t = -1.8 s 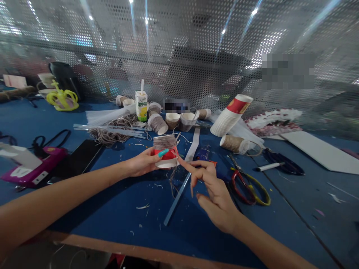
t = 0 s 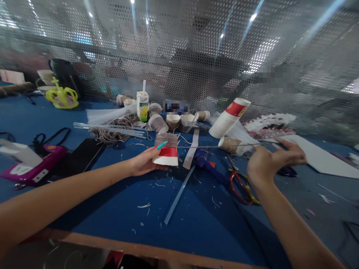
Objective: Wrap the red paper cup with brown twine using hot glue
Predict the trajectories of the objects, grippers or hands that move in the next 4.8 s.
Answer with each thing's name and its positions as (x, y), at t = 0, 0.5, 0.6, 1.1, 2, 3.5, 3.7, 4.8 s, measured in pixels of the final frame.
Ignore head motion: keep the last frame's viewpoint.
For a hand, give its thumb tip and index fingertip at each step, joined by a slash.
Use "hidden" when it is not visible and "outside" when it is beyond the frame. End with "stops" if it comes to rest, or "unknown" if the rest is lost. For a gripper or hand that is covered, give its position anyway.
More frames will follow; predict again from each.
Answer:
red paper cup wrapped in twine: (167, 150) (165, 149) (166, 148) (168, 153) (168, 155) (166, 155) (166, 154) (168, 160)
brown twine strand: (216, 146) (219, 152) (214, 164) (173, 172) (185, 155) (182, 156) (183, 159) (184, 168)
left hand: (163, 147)/(172, 150) (162, 145)/(172, 149) (163, 146)/(173, 148) (163, 153)/(176, 153) (160, 158)/(173, 153) (165, 166)/(176, 153) (162, 165)/(176, 153) (166, 166)/(177, 154)
right hand: (254, 150)/(278, 140) (273, 146)/(298, 132) (261, 149)/(287, 135) (197, 183)/(194, 183) (207, 175)/(213, 170) (201, 177)/(202, 179) (200, 181)/(199, 184) (196, 184)/(197, 181)

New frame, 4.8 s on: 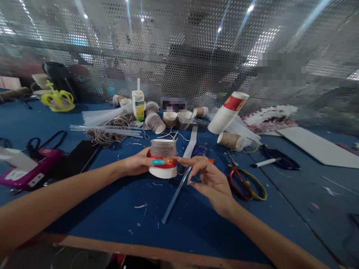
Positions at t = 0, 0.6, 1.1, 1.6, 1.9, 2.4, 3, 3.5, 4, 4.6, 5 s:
red paper cup wrapped in twine: (163, 158) (163, 160) (164, 160) (165, 160) (165, 160) (169, 165) (168, 159) (163, 152) (164, 152) (163, 155) (163, 150)
blue hot glue gun: (203, 154) (203, 154) (203, 154) (203, 154) (203, 154) (203, 154) (203, 154) (203, 154) (202, 156) (217, 143) (229, 138)
brown twine strand: (179, 166) (178, 168) (179, 170) (176, 165) (180, 163) (175, 160) (183, 163) (178, 163) (173, 161) (170, 164) (172, 159)
left hand: (160, 164)/(172, 152) (157, 164)/(172, 155) (162, 168)/(174, 153) (165, 172)/(173, 154) (162, 170)/(174, 153) (161, 185)/(172, 156) (157, 171)/(174, 153) (155, 165)/(171, 151) (152, 165)/(170, 152) (153, 166)/(171, 151) (156, 157)/(169, 147)
right hand: (192, 181)/(192, 179) (193, 187)/(192, 186) (191, 183)/(187, 186) (190, 186)/(181, 189) (195, 178)/(195, 171) (172, 186)/(181, 153) (181, 178)/(196, 167) (199, 174)/(197, 172) (201, 159)/(210, 148) (211, 150)/(220, 143) (218, 142)/(212, 147)

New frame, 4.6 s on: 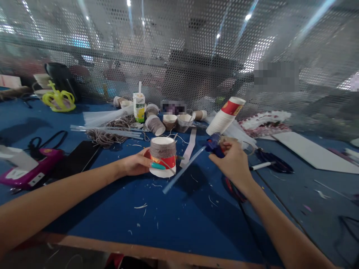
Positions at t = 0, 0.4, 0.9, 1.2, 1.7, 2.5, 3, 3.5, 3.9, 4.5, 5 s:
blue hot glue gun: (215, 146) (226, 141) (215, 160) (210, 170) (210, 170) (214, 169) (215, 167) (204, 162) (200, 160) (210, 166) (210, 166)
brown twine strand: (170, 166) (172, 161) (173, 165) (173, 165) (173, 165) (173, 164) (171, 162) (170, 163) (171, 162) (171, 159) (170, 159)
left hand: (154, 167)/(171, 153) (157, 158)/(169, 149) (159, 161)/(171, 152) (159, 162)/(171, 152) (160, 163)/(171, 152) (157, 160)/(170, 151) (155, 158)/(169, 150) (154, 158)/(171, 149) (157, 156)/(167, 147) (158, 159)/(168, 149) (159, 159)/(171, 150)
right hand: (209, 153)/(217, 146) (216, 145)/(210, 150) unknown

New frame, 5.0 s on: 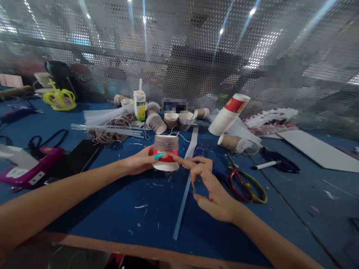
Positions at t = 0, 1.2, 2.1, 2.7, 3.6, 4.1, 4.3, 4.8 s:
red paper cup wrapped in twine: (166, 152) (165, 151) (166, 158) (166, 161) (166, 159) (166, 161) (166, 160) (164, 157)
brown twine strand: (171, 158) (177, 151) (177, 158) (176, 162) (177, 164) (176, 164) (176, 164) (179, 160)
left hand: (160, 159)/(172, 149) (159, 154)/(168, 149) (162, 165)/(174, 154) (163, 168)/(174, 156) (161, 174)/(172, 159) (157, 174)/(172, 159) (156, 173)/(173, 158) (153, 168)/(172, 157)
right hand: (199, 194)/(196, 186) (200, 176)/(200, 175) (186, 183)/(173, 158) (186, 183)/(170, 163) (182, 183)/(168, 160) (185, 180)/(170, 161) (187, 179)/(172, 161) (193, 172)/(182, 159)

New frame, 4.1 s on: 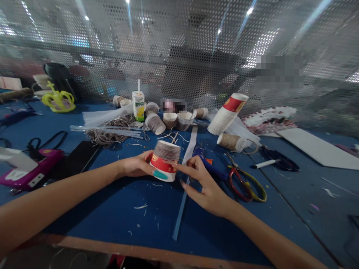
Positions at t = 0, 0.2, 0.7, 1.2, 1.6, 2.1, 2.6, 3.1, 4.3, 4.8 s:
brown twine strand: (175, 164) (175, 163) (178, 160) (171, 163) (170, 162) (168, 161) (177, 152) (177, 152) (169, 149) (168, 148)
left hand: (156, 174)/(171, 159) (155, 173)/(172, 158) (152, 169)/(170, 157) (164, 175)/(173, 159) (169, 176)/(173, 158) (172, 179)/(173, 156) (169, 173)/(171, 152) (165, 172)/(172, 153) stops
right hand: (184, 180)/(169, 161) (186, 179)/(171, 161) (192, 172)/(180, 158) (188, 178)/(170, 164) (185, 178)/(168, 158) (184, 178)/(166, 161) (190, 172)/(181, 150) (193, 168)/(187, 151) (212, 145)/(207, 146) (208, 146)/(213, 163)

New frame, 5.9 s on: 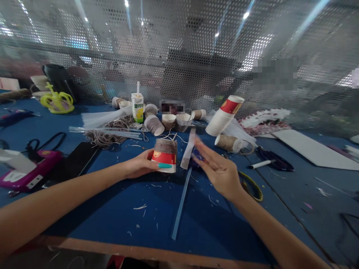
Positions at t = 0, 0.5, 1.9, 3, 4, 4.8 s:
red paper cup wrapped in twine: (164, 155) (162, 150) stops
blue hot glue gun: (198, 160) (198, 160) (198, 160) (198, 160) (209, 146) (218, 147)
brown twine strand: (167, 148) (165, 171) stops
left hand: (162, 168)/(171, 155) (160, 158)/(167, 150) (160, 160)/(167, 151) (160, 159)/(168, 152) (159, 159)/(164, 147) (157, 164)/(166, 150)
right hand: (196, 160)/(193, 144) (198, 152)/(210, 155) (202, 157)/(215, 121) (210, 141)/(205, 132) (206, 155)/(211, 148) (203, 152)/(207, 163)

